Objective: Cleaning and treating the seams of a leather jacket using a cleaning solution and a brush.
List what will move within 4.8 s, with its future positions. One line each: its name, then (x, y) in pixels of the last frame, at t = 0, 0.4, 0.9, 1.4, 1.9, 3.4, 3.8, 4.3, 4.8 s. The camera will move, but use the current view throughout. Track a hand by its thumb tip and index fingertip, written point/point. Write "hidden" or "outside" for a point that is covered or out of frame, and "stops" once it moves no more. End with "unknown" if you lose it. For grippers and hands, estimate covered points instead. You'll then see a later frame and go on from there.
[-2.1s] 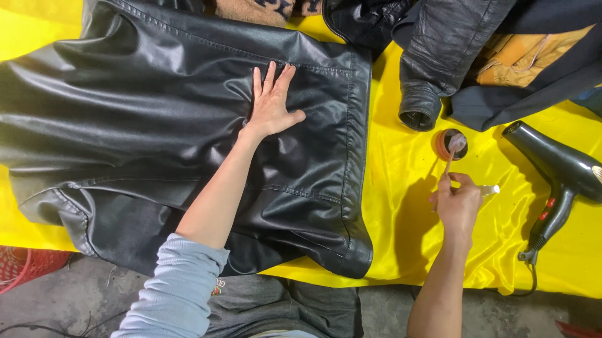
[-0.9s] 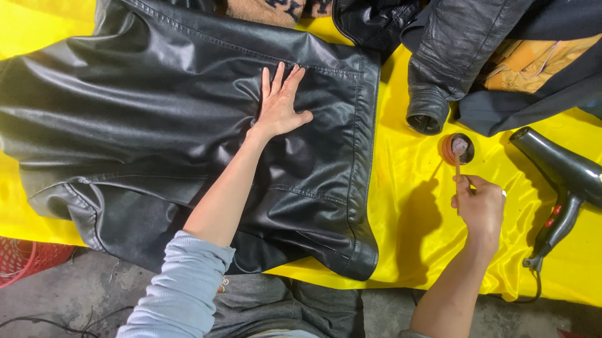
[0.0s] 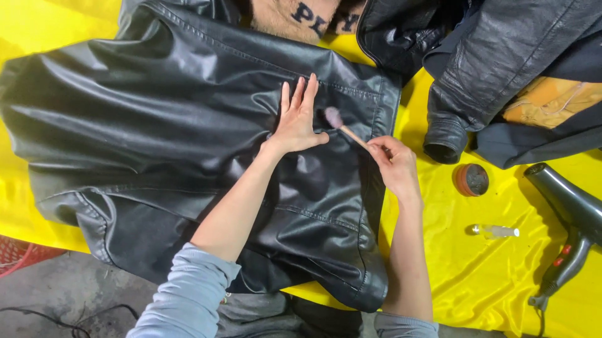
pink fluffy-headed brush: (351, 133) (361, 124) (367, 148) (367, 131) (336, 131) (352, 138) (361, 149) (385, 141) (368, 140)
left hand: (326, 139)/(313, 75) (326, 139)/(316, 77) (331, 142)/(323, 81) (338, 149)/(323, 81) stops
right hand: (372, 143)/(371, 142) (380, 143)/(377, 142) (394, 158)/(392, 156) (386, 149)/(384, 146) (357, 146)/(356, 144) (373, 152)/(369, 147) (385, 156)/(381, 152) (403, 158)/(400, 153) (394, 154)/(390, 148)

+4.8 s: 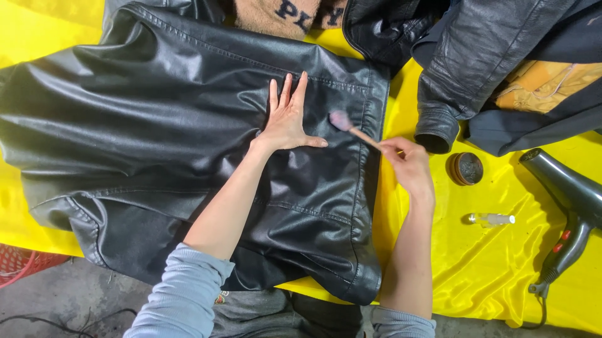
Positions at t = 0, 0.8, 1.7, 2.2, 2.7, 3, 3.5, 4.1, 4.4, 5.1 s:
pink fluffy-headed brush: (359, 134) (351, 119) (344, 136) (374, 127) (369, 128) (371, 123) (336, 136) (354, 118) stops
right hand: (385, 147)/(382, 142) (372, 137)/(370, 135) (369, 148)/(367, 143) (389, 148)/(387, 142) (383, 147)/(382, 142) (383, 143)/(381, 139) (358, 142)/(357, 140) (366, 139)/(366, 136) stops

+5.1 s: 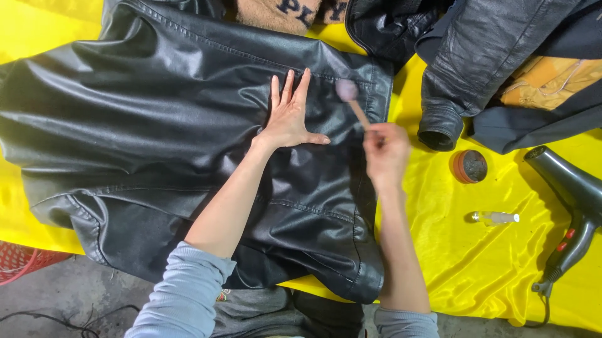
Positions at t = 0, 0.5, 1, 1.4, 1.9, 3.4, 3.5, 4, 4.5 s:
pink fluffy-headed brush: (358, 111) (360, 124) (387, 129) (376, 134) (378, 124) (345, 136) (348, 130) (365, 118) (359, 114)
right hand: (369, 132)/(370, 129) (380, 142)/(380, 138) (405, 148)/(406, 142) (397, 149)/(399, 143) (397, 142)/(398, 135) (368, 147)/(365, 140) (373, 142)/(371, 137) (382, 137)/(379, 132) (374, 133)/(373, 129)

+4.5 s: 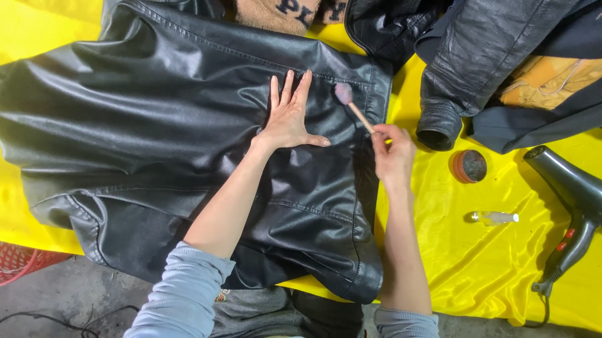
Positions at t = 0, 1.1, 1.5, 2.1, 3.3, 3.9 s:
pink fluffy-headed brush: (358, 114) (342, 116) (353, 113) (365, 120) (355, 120) (358, 116)

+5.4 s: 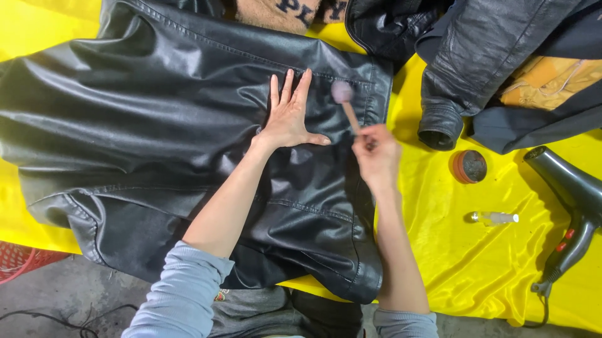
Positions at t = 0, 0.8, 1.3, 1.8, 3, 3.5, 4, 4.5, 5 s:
pink fluffy-headed brush: (351, 115) (362, 114) (347, 116) (330, 124) (367, 119) (364, 117) (341, 116) (352, 120) (375, 130)
left hand: (328, 146)/(309, 72) (329, 145)/(309, 71) (329, 145)/(309, 73) (328, 145)/(309, 72) (319, 117)/(307, 71) (304, 116)/(315, 82) (300, 103)/(305, 83) (307, 105)/(309, 85) (334, 134)/(309, 83)
right hand: (357, 138)/(360, 134) (365, 137)/(369, 133) (356, 140)/(360, 135) (348, 142)/(350, 138) (385, 140)/(384, 135) (378, 138)/(378, 134) (363, 136)/(361, 132) (373, 138)/(372, 134) (399, 149)/(398, 142)

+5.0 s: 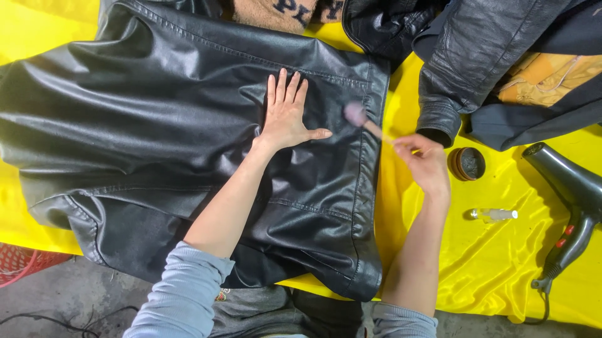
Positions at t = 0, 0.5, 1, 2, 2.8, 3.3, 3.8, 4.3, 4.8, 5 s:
pink fluffy-headed brush: (373, 129) (372, 149) (375, 126) (346, 124) (348, 108) (335, 106) (362, 114) (350, 113) (336, 132) (352, 118)
left hand: (333, 133)/(307, 83) (331, 134)/(307, 83) (331, 134)/(307, 83) (331, 135)/(306, 83) (330, 136)/(302, 83) (330, 136)/(302, 82) (331, 134)/(302, 81) (330, 136)/(302, 82) (330, 141)/(295, 63) (330, 142)/(295, 63)
right hand: (398, 148)/(397, 140) (398, 158)/(398, 152) (395, 144)/(397, 138) (372, 136)/(371, 132) (363, 132)/(365, 128) (345, 130)/(348, 125) (366, 137)/(370, 132) (365, 135)/(365, 131) (361, 142)/(361, 135) (370, 139)/(370, 133)

